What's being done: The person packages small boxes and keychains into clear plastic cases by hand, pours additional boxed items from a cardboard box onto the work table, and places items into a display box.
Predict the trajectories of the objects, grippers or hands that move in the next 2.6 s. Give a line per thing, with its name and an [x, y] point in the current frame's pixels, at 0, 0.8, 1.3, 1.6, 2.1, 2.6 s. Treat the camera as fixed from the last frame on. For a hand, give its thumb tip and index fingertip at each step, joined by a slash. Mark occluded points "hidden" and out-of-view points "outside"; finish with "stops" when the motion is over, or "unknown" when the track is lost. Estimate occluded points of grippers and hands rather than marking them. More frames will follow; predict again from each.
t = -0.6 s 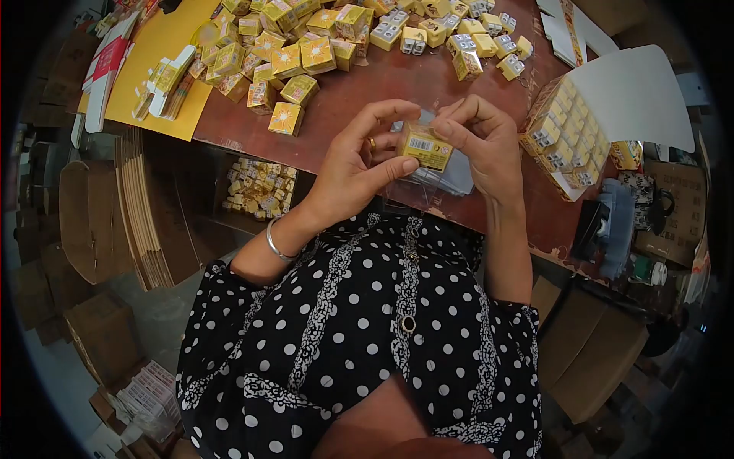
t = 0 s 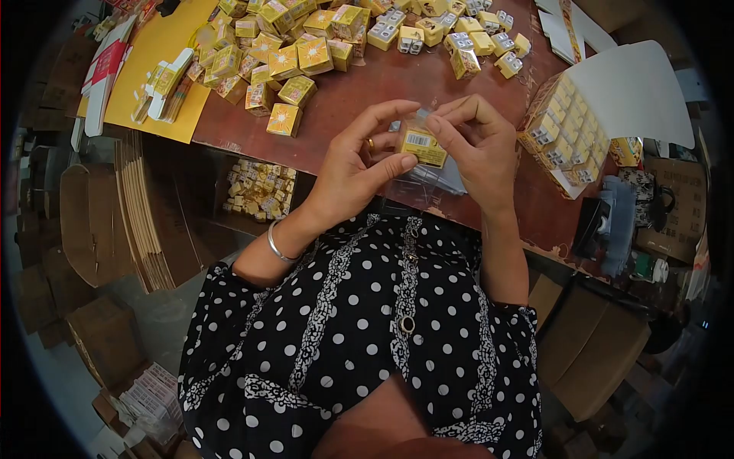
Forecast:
clear plastic case with small yellow box: [423, 145] [388, 122] [360, 117] [353, 138] [375, 160] [379, 151]
yellow keychain with white buttons: [463, 57] [463, 57] [454, 40] [469, 39] [484, 113] [487, 106]
left hand: [414, 159]/[413, 107] [388, 144]/[386, 101] [340, 119]/[371, 93] [330, 144]/[360, 112] [359, 156]/[386, 124] [371, 154]/[378, 110]
right hand: [432, 121]/[439, 125] [469, 62]/[465, 54] [448, 44]/[464, 35] [463, 48]/[469, 32] [477, 97]/[502, 100] [491, 114]/[491, 87]

